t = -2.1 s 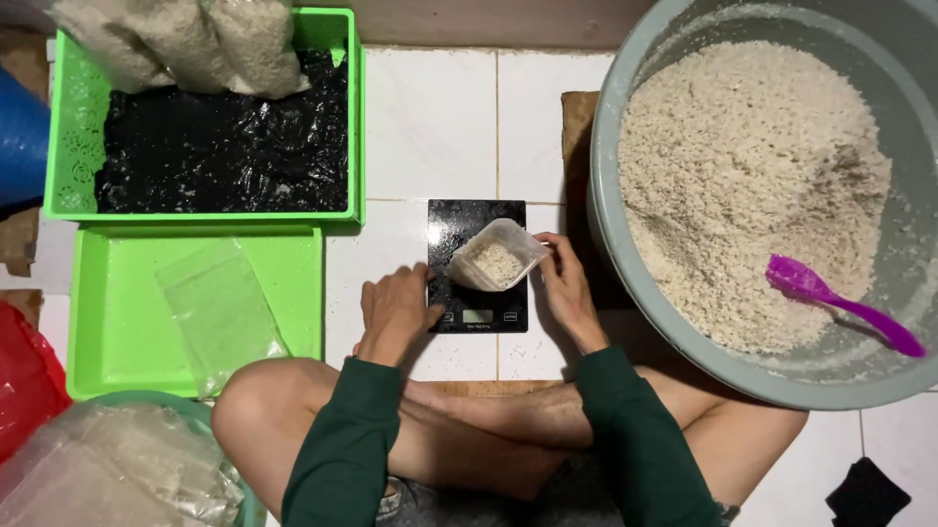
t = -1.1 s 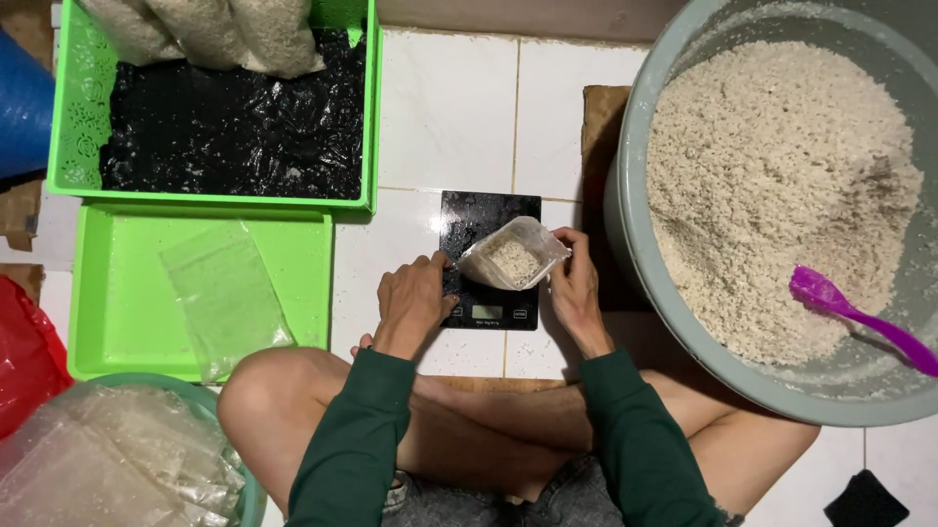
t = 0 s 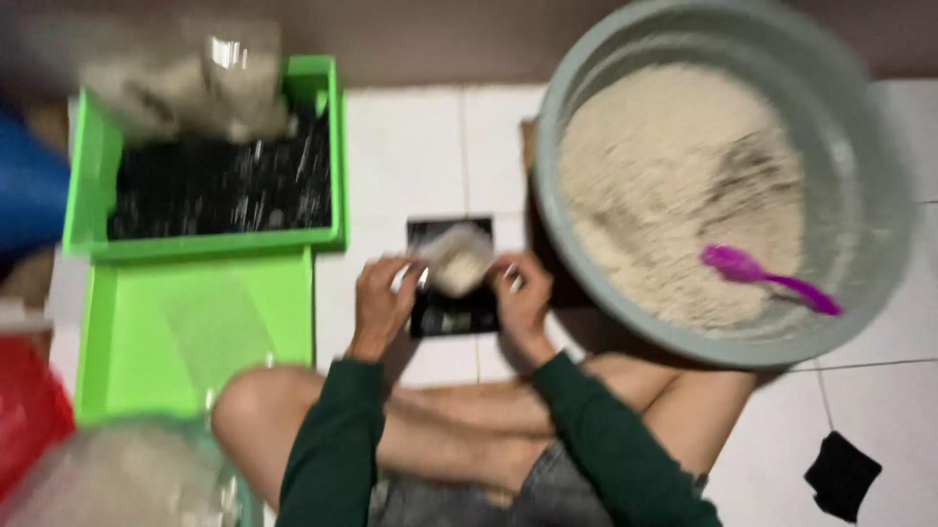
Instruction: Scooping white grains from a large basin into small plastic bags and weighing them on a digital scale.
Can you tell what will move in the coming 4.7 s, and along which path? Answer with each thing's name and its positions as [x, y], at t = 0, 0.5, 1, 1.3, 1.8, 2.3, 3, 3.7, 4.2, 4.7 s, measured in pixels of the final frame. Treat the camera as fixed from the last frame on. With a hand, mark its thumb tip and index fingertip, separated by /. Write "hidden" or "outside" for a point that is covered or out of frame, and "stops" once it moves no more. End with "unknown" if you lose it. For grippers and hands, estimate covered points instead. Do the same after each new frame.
clear plastic bag of white grains: [459, 261] [609, 223] [671, 207] [664, 199] [688, 201] [694, 201] [684, 203] [681, 212] [689, 219] [690, 208]
purple plastic scoop: [764, 275] [764, 275] [764, 275] [767, 256] [817, 272] [919, 186] [726, 189] [718, 201] [749, 202] [910, 160]
left hand: [420, 269]/[423, 264] [559, 192]/[571, 186] [641, 183]/[651, 165] [612, 223]/[637, 158] [637, 244]/[651, 162] [650, 241]/[647, 166] [642, 243]/[644, 172] [631, 228]/[644, 171] [642, 228]/[652, 175] [637, 229]/[644, 171]
right hand: [495, 271]/[492, 270] [657, 236]/[664, 242] [692, 236]/[697, 236] [787, 245]/[795, 243] [852, 279]/[869, 258] outside [766, 204]/[789, 212] [781, 210]/[772, 205] [825, 210]/[811, 211] outside

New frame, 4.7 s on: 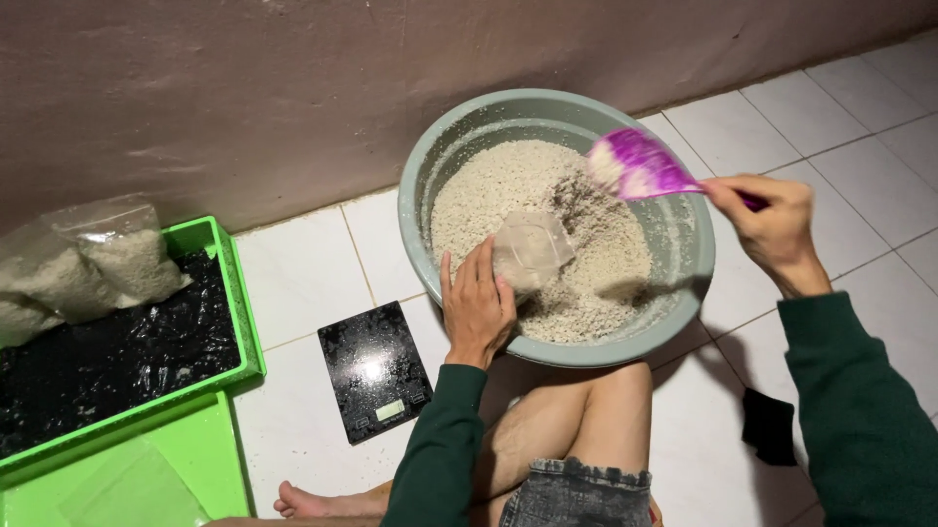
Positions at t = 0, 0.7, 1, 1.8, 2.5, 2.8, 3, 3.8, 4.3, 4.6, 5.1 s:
clear plastic bag of white grains: [531, 252] [533, 250] [524, 252] [512, 216] [348, 356] [359, 336] [361, 336] [382, 340] [386, 340] [389, 341] [379, 339]
purple plastic scoop: [668, 176] [634, 278] [623, 290] stops
left hand: [500, 280]/[486, 235] [502, 277]/[492, 236] [489, 277]/[485, 240] [468, 213]/[463, 212] [313, 370]/[318, 368] [324, 353]/[332, 350] [327, 350]/[333, 346] [331, 388]/[331, 371] [342, 390]/[334, 373] [342, 392]/[335, 373] [369, 381]/[317, 308]
right hand: [707, 189]/[705, 182] [662, 276]/[664, 276] [551, 293]/[551, 274] [557, 223]/[561, 220] [380, 350]/[378, 350] [389, 328]/[389, 327] [391, 330]/[392, 327] [408, 335]/[407, 328] [408, 336]/[405, 329] [412, 338]/[408, 332] [410, 324]/[407, 305]

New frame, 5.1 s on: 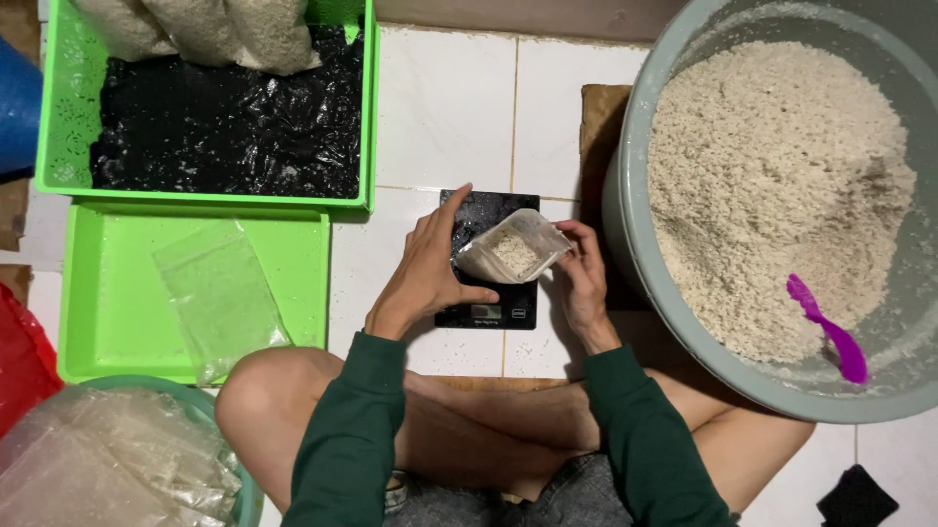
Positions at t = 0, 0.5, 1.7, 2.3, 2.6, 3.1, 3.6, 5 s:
left hand: [495, 305]/[465, 186] [513, 296]/[458, 159] [505, 250]/[498, 233] [477, 239]/[474, 231] [479, 238]/[478, 237] [475, 234]/[474, 233] [492, 243]/[490, 235] [506, 246]/[504, 236]
right hand: [560, 251]/[562, 223] [558, 259]/[549, 215] [526, 249]/[533, 233] [541, 243]/[547, 235] [545, 246]/[551, 237] [548, 249]/[553, 242] [541, 250]/[546, 239] [512, 243]/[519, 233]

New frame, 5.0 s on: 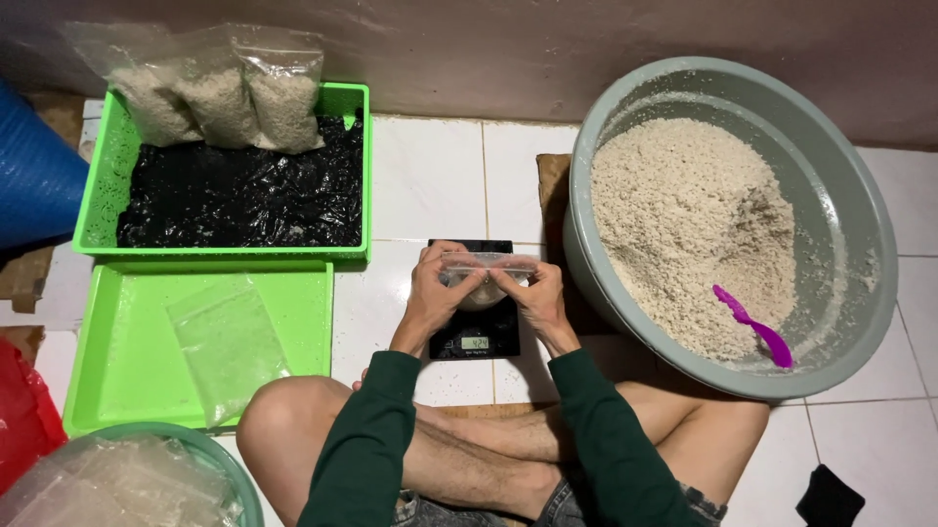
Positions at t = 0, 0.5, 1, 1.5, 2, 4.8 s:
clear plastic bag of white grains: [482, 280] [484, 280] [484, 277] [485, 276] [486, 278] [321, 74]
left hand: [484, 275]/[481, 268] [486, 276]/[482, 270] [483, 272]/[478, 264] [482, 276]/[477, 268] [477, 277]/[472, 268] [337, 104]/[289, 77]
right hand: [488, 272]/[493, 265] [497, 274]/[502, 265] [510, 270]/[514, 262] [514, 269]/[518, 267] [520, 272]/[527, 269] unknown

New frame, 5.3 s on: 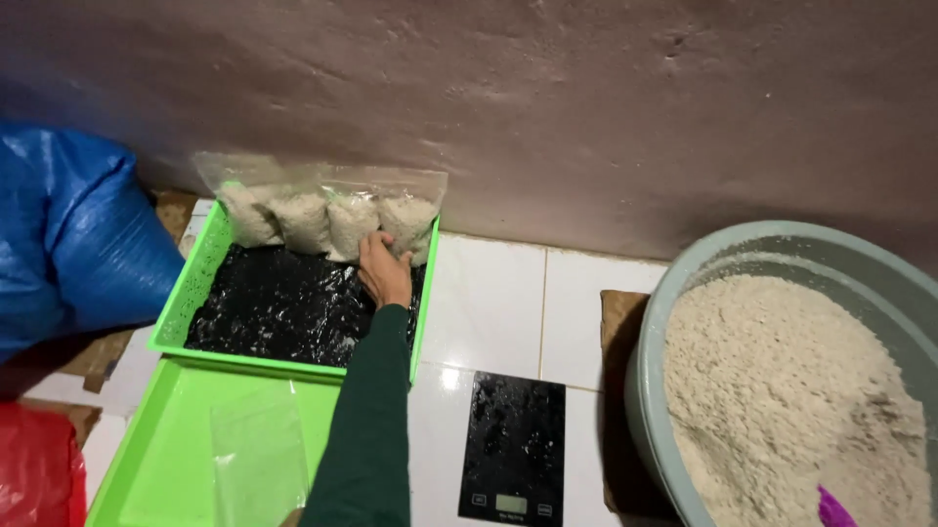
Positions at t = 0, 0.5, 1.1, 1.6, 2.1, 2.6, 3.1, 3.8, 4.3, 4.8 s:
clear plastic bag of white grains: [409, 214] [419, 250] stops
left hand: [406, 246]/[385, 242] [466, 469]/[454, 478] outside outside outside outside outside/[575, 519] outside/[557, 502] outside/[564, 508] outside/[536, 514]

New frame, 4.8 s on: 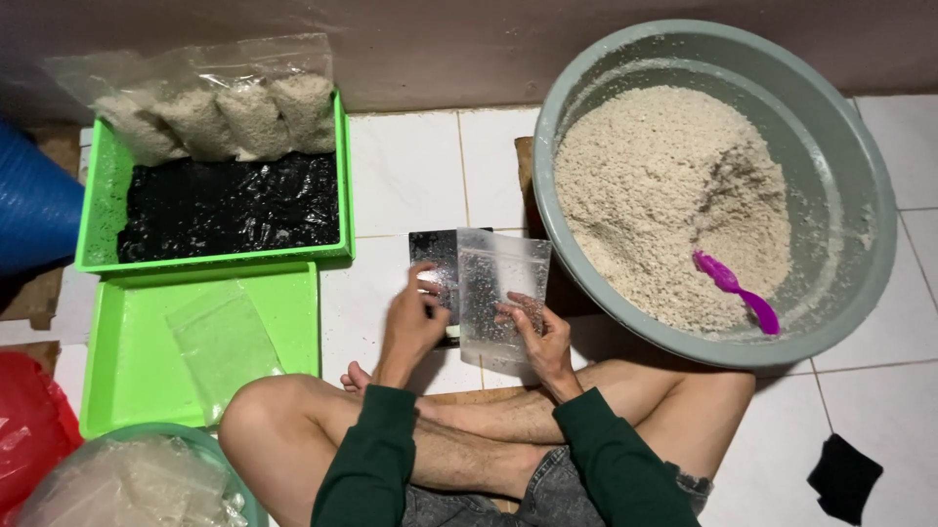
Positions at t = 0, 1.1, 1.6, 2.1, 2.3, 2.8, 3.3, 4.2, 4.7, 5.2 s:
empty clear plastic zip bag: [501, 299] [455, 298] [472, 302] [452, 280] [466, 273] [497, 300] [476, 305] [508, 333] [509, 339] [505, 354]
left hand: [437, 314]/[430, 267] [486, 325]/[421, 241] [493, 345]/[470, 263] [481, 304]/[432, 247] [482, 312]/[445, 251] [494, 337]/[471, 275] [485, 349]/[476, 267] [470, 294]/[485, 295] [461, 294]/[472, 295] [462, 294]/[471, 299]
right hand: [516, 312]/[509, 295] [475, 355]/[472, 315] [467, 362]/[484, 263] [477, 312]/[498, 289] [498, 300]/[499, 281] [515, 279]/[501, 271] [535, 311]/[509, 264] [466, 354]/[486, 283] [463, 357]/[485, 298] [471, 385]/[469, 309]

